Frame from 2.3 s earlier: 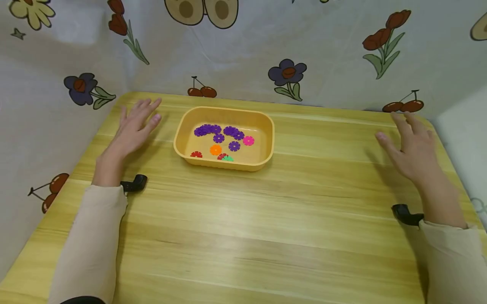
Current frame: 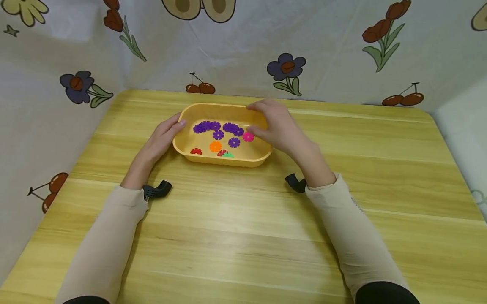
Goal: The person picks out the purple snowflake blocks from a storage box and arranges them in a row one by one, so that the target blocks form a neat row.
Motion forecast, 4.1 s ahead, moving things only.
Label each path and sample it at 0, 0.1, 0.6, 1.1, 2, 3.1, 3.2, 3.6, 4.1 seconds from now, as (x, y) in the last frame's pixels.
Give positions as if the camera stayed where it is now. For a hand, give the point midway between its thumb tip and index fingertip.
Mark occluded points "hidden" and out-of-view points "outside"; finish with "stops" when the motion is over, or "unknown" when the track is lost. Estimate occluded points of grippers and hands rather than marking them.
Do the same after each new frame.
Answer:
purple snowflake block: (234, 143) (234, 143) (234, 143) (233, 142) (233, 142) (238, 124) (237, 123) (243, 120) (279, 102)
right hand: (251, 120) (245, 125) (234, 140) (233, 145) (232, 144) (234, 130) (234, 128) (243, 121) (281, 102)

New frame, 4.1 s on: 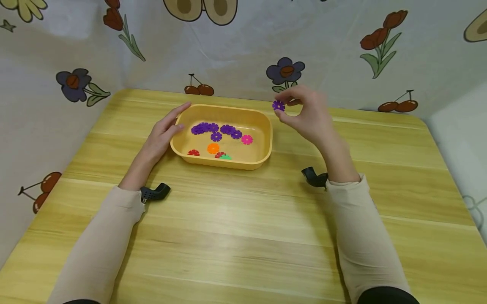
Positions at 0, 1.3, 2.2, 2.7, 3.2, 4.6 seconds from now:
purple snowflake block: (279, 106) (288, 125) stops
right hand: (280, 105) (290, 114) (247, 114) (229, 130) (226, 138) (223, 133)

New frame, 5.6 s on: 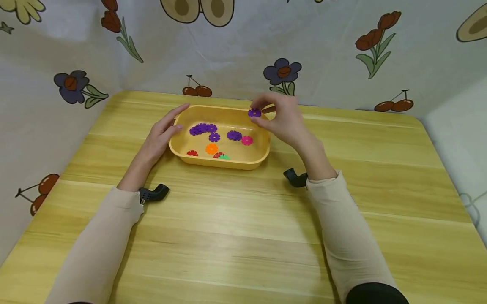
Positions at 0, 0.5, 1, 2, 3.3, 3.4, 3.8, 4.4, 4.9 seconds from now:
purple snowflake block: (254, 112) (286, 111) (298, 121) hidden (297, 126) stops
purple snowflake block: (232, 135) (232, 135) (232, 135) (232, 135) (232, 135) (232, 135) (232, 134) (227, 129) (230, 118)
right hand: (255, 113) (287, 110) (300, 119) (283, 110) (229, 131) (230, 133) (230, 135) (226, 130) (229, 118)

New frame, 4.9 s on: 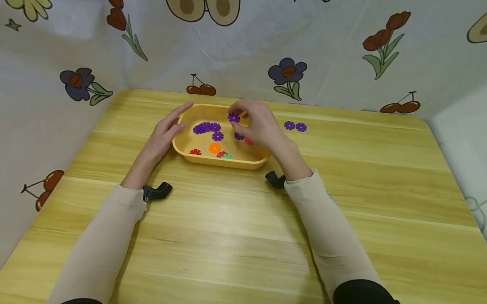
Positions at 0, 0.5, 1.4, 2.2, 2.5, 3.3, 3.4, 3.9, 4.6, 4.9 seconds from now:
purple snowflake block: (234, 117) (245, 112) (303, 114) (313, 127) stops
right hand: (233, 118) (246, 112) (304, 113) (316, 125) (316, 124) (289, 108) (282, 107) (247, 119) (239, 135) (239, 135)

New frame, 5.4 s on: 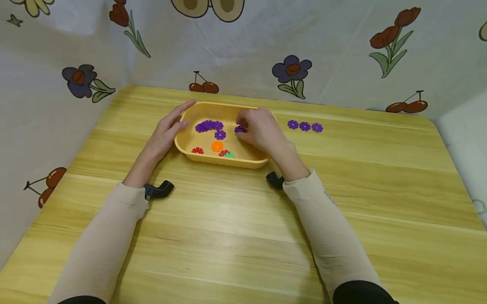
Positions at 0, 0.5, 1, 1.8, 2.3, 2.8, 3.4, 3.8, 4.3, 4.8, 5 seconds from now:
purple snowflake block: (240, 129) (239, 123) (249, 119) (276, 115) (311, 118) (333, 125) (331, 129) stops
right hand: (240, 131) (240, 125) (250, 119) (278, 116) (314, 118) (337, 125) (334, 128) (333, 121) (326, 114) (307, 108) (297, 106)

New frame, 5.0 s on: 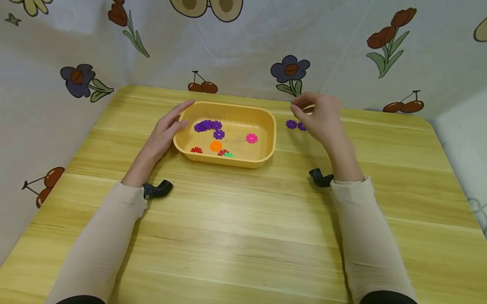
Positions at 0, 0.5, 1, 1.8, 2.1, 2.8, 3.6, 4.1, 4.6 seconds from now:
right hand: (295, 106) (271, 102) (255, 106) (223, 116) (219, 131) (219, 137) stops

